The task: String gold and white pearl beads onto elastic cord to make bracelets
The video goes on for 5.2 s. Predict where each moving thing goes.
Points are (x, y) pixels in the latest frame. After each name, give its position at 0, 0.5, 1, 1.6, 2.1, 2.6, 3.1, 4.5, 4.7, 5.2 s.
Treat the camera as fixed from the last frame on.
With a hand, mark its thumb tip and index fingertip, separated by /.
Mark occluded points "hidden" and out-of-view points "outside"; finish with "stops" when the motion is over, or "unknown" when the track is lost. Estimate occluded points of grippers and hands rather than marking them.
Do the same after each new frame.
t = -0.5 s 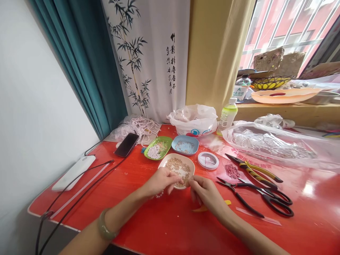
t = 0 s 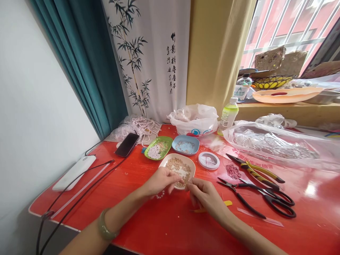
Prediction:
gold and white pearl bracelet: (160, 195) (161, 195) (160, 195) (160, 195) (162, 194) (163, 193) (179, 203) stops
left hand: (181, 176)/(181, 187) (182, 177)/(180, 189) (182, 178)/(183, 187) (183, 178)/(183, 188) (182, 175)/(185, 181) (182, 174)/(186, 177) (185, 177)/(190, 177) (183, 174)/(189, 174) (181, 171)/(185, 168) (182, 173)/(185, 170)
right hand: (190, 183)/(189, 194) (190, 185)/(188, 195) (190, 187)/(188, 194) (190, 187)/(188, 195) (186, 181)/(185, 189) (188, 179)/(186, 185) (188, 181)/(187, 189) (187, 182)/(183, 190) (186, 184)/(185, 192) (186, 187)/(186, 194)

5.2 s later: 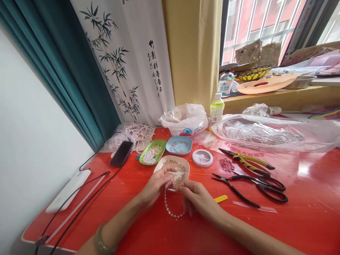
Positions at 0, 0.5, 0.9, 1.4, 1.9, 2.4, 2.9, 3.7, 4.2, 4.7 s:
gold and white pearl bracelet: (174, 206) (174, 206) (175, 206) (175, 206) (174, 207) (170, 208) (171, 205) (184, 203) (199, 181) (200, 187)
left hand: (173, 174)/(177, 171) (175, 176)/(178, 173) (175, 177)/(177, 173) (173, 175)/(177, 170) (178, 182)/(179, 179) (178, 189)/(182, 182) (174, 184)/(174, 182) (172, 168)/(171, 170) (173, 171)/(175, 171) (175, 166)/(175, 169)
right hand: (178, 188)/(179, 195) (180, 190)/(178, 196) (179, 188)/(178, 194) (177, 184)/(178, 193) (178, 183)/(179, 193) (176, 188)/(177, 197) (181, 185)/(176, 182) (182, 173)/(184, 180) (194, 160)/(194, 166) (191, 164)/(193, 171)

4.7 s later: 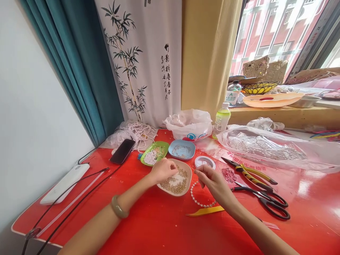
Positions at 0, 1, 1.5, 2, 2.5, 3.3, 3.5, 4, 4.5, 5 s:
gold and white pearl bracelet: (203, 195) (198, 201) (198, 201) (198, 202) (198, 202) (198, 202) (198, 202) (195, 202) (192, 204) (185, 198)
left hand: (178, 170)/(177, 173) (186, 172)/(185, 173) (186, 173)/(185, 173) (186, 174)/(186, 173) (187, 177)/(186, 174) (188, 177)/(186, 174) (189, 177)/(186, 175) (189, 179)/(187, 176) (191, 181)/(191, 181) (193, 186)/(192, 186)
right hand: (196, 170)/(197, 177) (193, 179)/(194, 185) (193, 178)/(195, 185) (193, 178)/(195, 186) (193, 178)/(194, 186) (193, 179)/(194, 186) (193, 181)/(194, 187) (190, 178)/(190, 185) (190, 178)/(185, 175) (199, 169)/(194, 171)

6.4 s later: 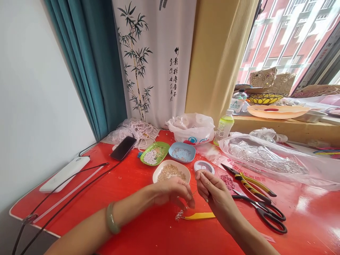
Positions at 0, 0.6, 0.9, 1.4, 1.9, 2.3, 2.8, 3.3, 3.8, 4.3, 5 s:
gold and white pearl bracelet: (181, 213) (181, 209) (181, 210) (184, 215) (182, 214) (180, 213) (178, 204) (159, 191) (151, 185) (157, 185) (154, 184)
left hand: (189, 198)/(191, 198) (190, 200)/(190, 196) (188, 201)/(189, 199) (192, 211)/(202, 207) (195, 189)/(194, 191) (193, 182)/(192, 185) (185, 172)/(182, 176) (176, 164)/(174, 167) (168, 162)/(166, 165) (169, 159)/(168, 163) (158, 156)/(158, 159)
right hand: (200, 172)/(197, 180) (203, 172)/(200, 180) (207, 171)/(204, 177) (202, 173)/(196, 173) (198, 174)/(191, 176) (193, 178)/(185, 177) (193, 181)/(187, 178) (201, 180)/(196, 178) (195, 177)/(192, 180) (164, 172)/(160, 174) (172, 172)/(171, 179)

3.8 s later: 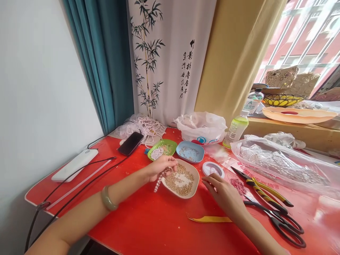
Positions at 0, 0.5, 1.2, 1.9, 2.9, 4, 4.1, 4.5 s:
gold and white pearl bracelet: (158, 183) (165, 184) (161, 182) (176, 186) (182, 186) stops
left hand: (179, 162)/(176, 164) (180, 159)/(178, 163) (168, 155)/(167, 158) (177, 175)/(180, 176) (183, 178)/(185, 179) (162, 149)/(164, 149) (163, 149)/(164, 149) (179, 150)/(179, 150)
right hand: (206, 180)/(201, 181) (174, 172)/(171, 174) (182, 173)/(181, 180) (179, 174)/(179, 181) (186, 151)/(186, 148) (196, 160)/(196, 162) (196, 162)/(196, 163) (198, 158)/(196, 160)

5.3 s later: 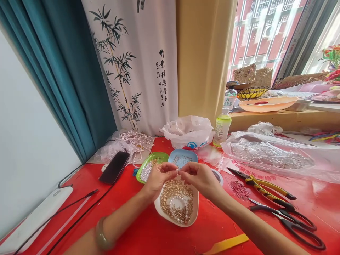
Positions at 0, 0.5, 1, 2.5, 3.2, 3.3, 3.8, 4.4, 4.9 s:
gold and white pearl bracelet: (178, 208) (178, 208) (178, 208) (182, 212) (178, 201) (178, 200) (180, 196) (182, 205) (181, 203)
left hand: (179, 173)/(176, 169) (179, 174)/(176, 170) (177, 176)/(175, 174) (181, 215)/(188, 222) (185, 191)/(187, 192) (184, 188)/(186, 189) (184, 181)/(180, 186) (187, 200)/(189, 200) (183, 198)/(185, 200)
right hand: (181, 174)/(180, 177) (179, 174)/(180, 169) (177, 175)/(183, 174) (191, 185)/(191, 187) (189, 203)/(188, 209) (189, 200)/(189, 206) (191, 195)/(193, 201) (190, 202)/(192, 211) (192, 197)/(192, 202)

